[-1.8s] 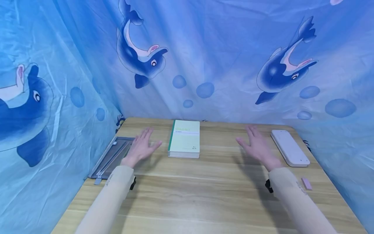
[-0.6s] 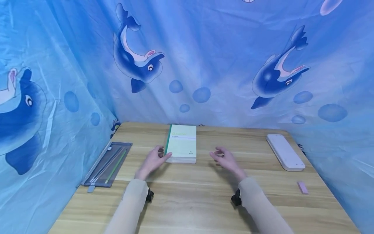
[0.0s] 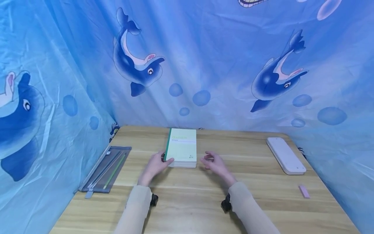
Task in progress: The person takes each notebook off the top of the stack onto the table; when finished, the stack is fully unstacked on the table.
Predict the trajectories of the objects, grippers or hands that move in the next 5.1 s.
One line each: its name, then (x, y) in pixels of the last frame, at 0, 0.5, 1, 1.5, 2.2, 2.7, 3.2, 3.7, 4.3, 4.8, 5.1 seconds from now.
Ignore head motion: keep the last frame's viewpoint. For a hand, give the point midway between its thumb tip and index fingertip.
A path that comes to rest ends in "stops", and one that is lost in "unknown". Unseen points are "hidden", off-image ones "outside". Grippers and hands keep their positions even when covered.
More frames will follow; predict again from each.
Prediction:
green notebook: (181, 145) (181, 145) (181, 145) (182, 144) (180, 145) (176, 144) (166, 143) (153, 142) (151, 148) stops
left hand: (165, 156) (165, 158) (165, 158) (164, 158) (161, 159) (156, 158) (144, 155) (130, 156) (127, 160) stops
right hand: (201, 157) (193, 158) stops

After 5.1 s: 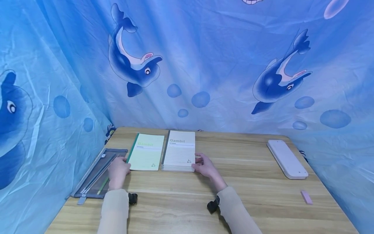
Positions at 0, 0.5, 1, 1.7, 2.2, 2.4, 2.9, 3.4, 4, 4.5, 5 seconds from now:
beige notebook with gray spine: (180, 148) (180, 148) (180, 148) (180, 148) (180, 148) (180, 148) (183, 148) (182, 149) (185, 150) (196, 151) (210, 151)
left hand: (121, 164) (121, 167) (121, 169) (142, 156) (158, 159) (159, 160) stops
right hand: (190, 161) (190, 161) (190, 161) (190, 161) (190, 161) (190, 160) (189, 161) (190, 162) (194, 164) (207, 164) (220, 165)

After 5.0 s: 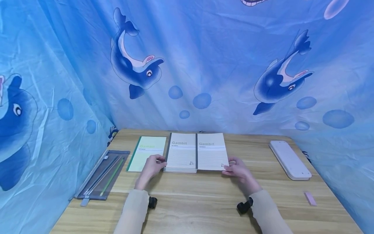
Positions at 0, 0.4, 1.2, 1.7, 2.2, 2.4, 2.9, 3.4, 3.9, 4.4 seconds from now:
right hand: (222, 166) (226, 168) (227, 170) (228, 170) (228, 169) (229, 167) (218, 157) (196, 158) (192, 164) (191, 165)

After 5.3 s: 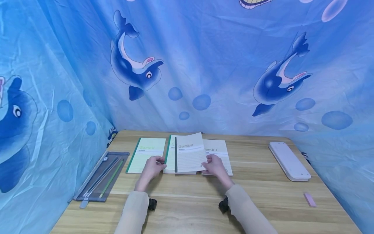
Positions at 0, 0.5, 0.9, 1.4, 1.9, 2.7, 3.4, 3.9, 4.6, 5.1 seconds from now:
beige notebook with gray spine: (191, 153) (205, 151) (223, 149) (242, 154) (247, 157) stops
right hand: (201, 163) (216, 161) (236, 159) (256, 164) (263, 167) (266, 170) (265, 171) (262, 164) (220, 157) (198, 159)

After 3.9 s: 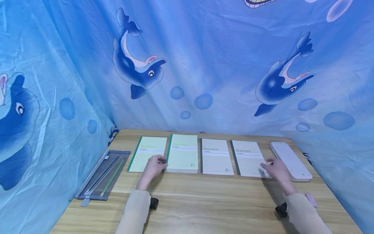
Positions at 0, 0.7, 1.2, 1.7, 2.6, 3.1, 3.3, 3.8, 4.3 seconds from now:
green notebook: (183, 151) (183, 151) (183, 151) (183, 151) (183, 152) (187, 153) (191, 155) (206, 158) (227, 165)
right hand: (264, 164) (222, 157) (200, 158) (191, 161) (193, 162) (198, 159) (202, 159) (218, 162) (241, 172)

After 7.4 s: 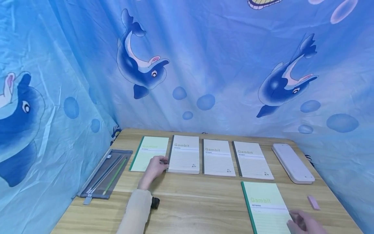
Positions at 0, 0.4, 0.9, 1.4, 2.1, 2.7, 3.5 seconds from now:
right hand: (288, 221) (271, 199) (242, 176) (222, 163) (203, 158) (193, 155) (193, 158)

